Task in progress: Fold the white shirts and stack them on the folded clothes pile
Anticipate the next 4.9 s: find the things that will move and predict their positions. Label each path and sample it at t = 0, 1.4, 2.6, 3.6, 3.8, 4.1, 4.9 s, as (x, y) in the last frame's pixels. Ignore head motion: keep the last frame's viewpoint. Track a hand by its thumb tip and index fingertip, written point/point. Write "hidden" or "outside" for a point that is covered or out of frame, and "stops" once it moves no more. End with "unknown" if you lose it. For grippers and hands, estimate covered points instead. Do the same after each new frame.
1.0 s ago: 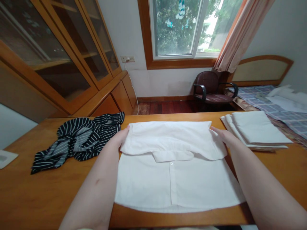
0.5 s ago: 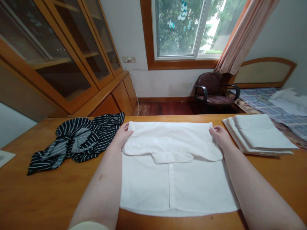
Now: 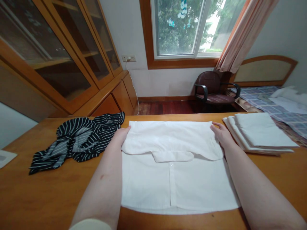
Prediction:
right hand: (210, 127)/(212, 123) (211, 126)/(213, 123) (196, 130)/(195, 122) unknown

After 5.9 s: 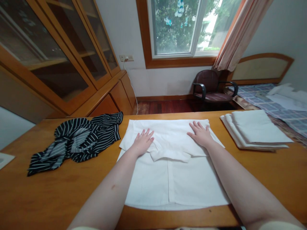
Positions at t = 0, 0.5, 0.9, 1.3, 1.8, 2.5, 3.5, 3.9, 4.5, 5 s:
white button-up shirt: (170, 160) (170, 160) (170, 160) (170, 160) (170, 160) (172, 155) (171, 150) (172, 145) (171, 161) (172, 140)
left hand: (153, 139)/(153, 132) (149, 134)/(145, 125) (158, 140)/(154, 129) (160, 128)/(160, 121) (148, 126)/(144, 119) (142, 122)/(138, 118) (143, 118)/(142, 117) (135, 124)/(136, 119) (128, 173)/(139, 159) (136, 145)/(144, 136)

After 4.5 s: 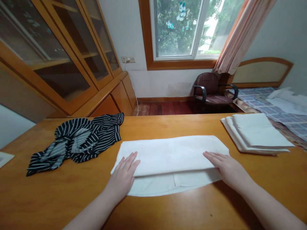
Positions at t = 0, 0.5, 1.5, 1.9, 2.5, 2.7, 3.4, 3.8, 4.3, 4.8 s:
white button-up shirt: (172, 163) (173, 142) (174, 143) (174, 143) (172, 148) (172, 147) (173, 148) (173, 149) (175, 150) (176, 149)
left hand: (129, 174)/(140, 161) (136, 147)/(145, 138) (145, 148)/(148, 147) (159, 154)/(162, 152) (174, 180)/(177, 169) (181, 188)/(180, 168) (178, 184)/(179, 173) (169, 169)/(173, 163) (166, 165)/(165, 158) (149, 147)/(148, 136)
right hand: (218, 165)/(202, 155) (202, 150)/(196, 141) (201, 156)/(192, 151) (193, 155)/(185, 153) (186, 159)/(178, 152) (185, 158)/(178, 154) (185, 167)/(180, 162) (186, 165)/(183, 164) (189, 152)/(187, 145) (189, 151)/(191, 138)

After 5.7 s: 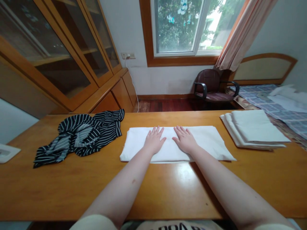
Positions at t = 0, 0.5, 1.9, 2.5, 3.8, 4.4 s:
white button-up shirt: (174, 144) (174, 144) (174, 146) (173, 143) (187, 142) (188, 142)
left hand: (165, 138)/(163, 129) (141, 135)/(139, 127) (139, 150)/(138, 141) (128, 150)/(122, 143) (169, 155)/(176, 148) (163, 159)/(165, 159)
right hand: (174, 137)/(175, 128) (197, 134)/(201, 126) (188, 147)/(191, 136) (169, 149)/(171, 136) (178, 133)/(174, 134) (174, 129)/(176, 133)

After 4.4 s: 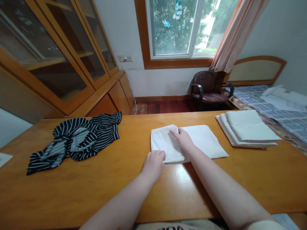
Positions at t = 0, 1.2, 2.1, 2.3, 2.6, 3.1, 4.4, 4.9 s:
left hand: (161, 161)/(163, 161) (170, 162)/(170, 157) (174, 158)/(177, 152) (177, 159)/(178, 156) (179, 162)/(179, 161) (180, 163)/(179, 163) (169, 154)/(164, 136) (168, 152)/(166, 138)
right hand: (171, 130)/(174, 134) (177, 128)/(177, 130) (176, 127)/(175, 132) (176, 128)/(174, 132) (174, 129)/(174, 132) (173, 129)/(175, 131) (173, 132)/(171, 125) (169, 137)/(170, 128)

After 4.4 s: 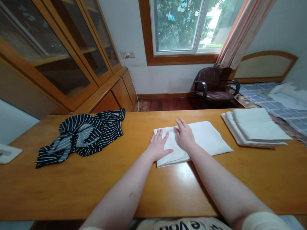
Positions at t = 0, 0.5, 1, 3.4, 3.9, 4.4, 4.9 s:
white button-up shirt: (189, 142) (189, 141) (189, 141) (182, 140) (182, 138) stops
left hand: (172, 151)/(168, 133) (172, 150)/(169, 135) (180, 164)/(183, 150) (172, 154)/(174, 135) (181, 146)/(173, 129) (194, 135)/(188, 122) (195, 136)/(189, 125)
right hand: (177, 130)/(174, 122) (173, 134)/(173, 125) (175, 132)/(175, 125) (170, 141)/(164, 135) unknown

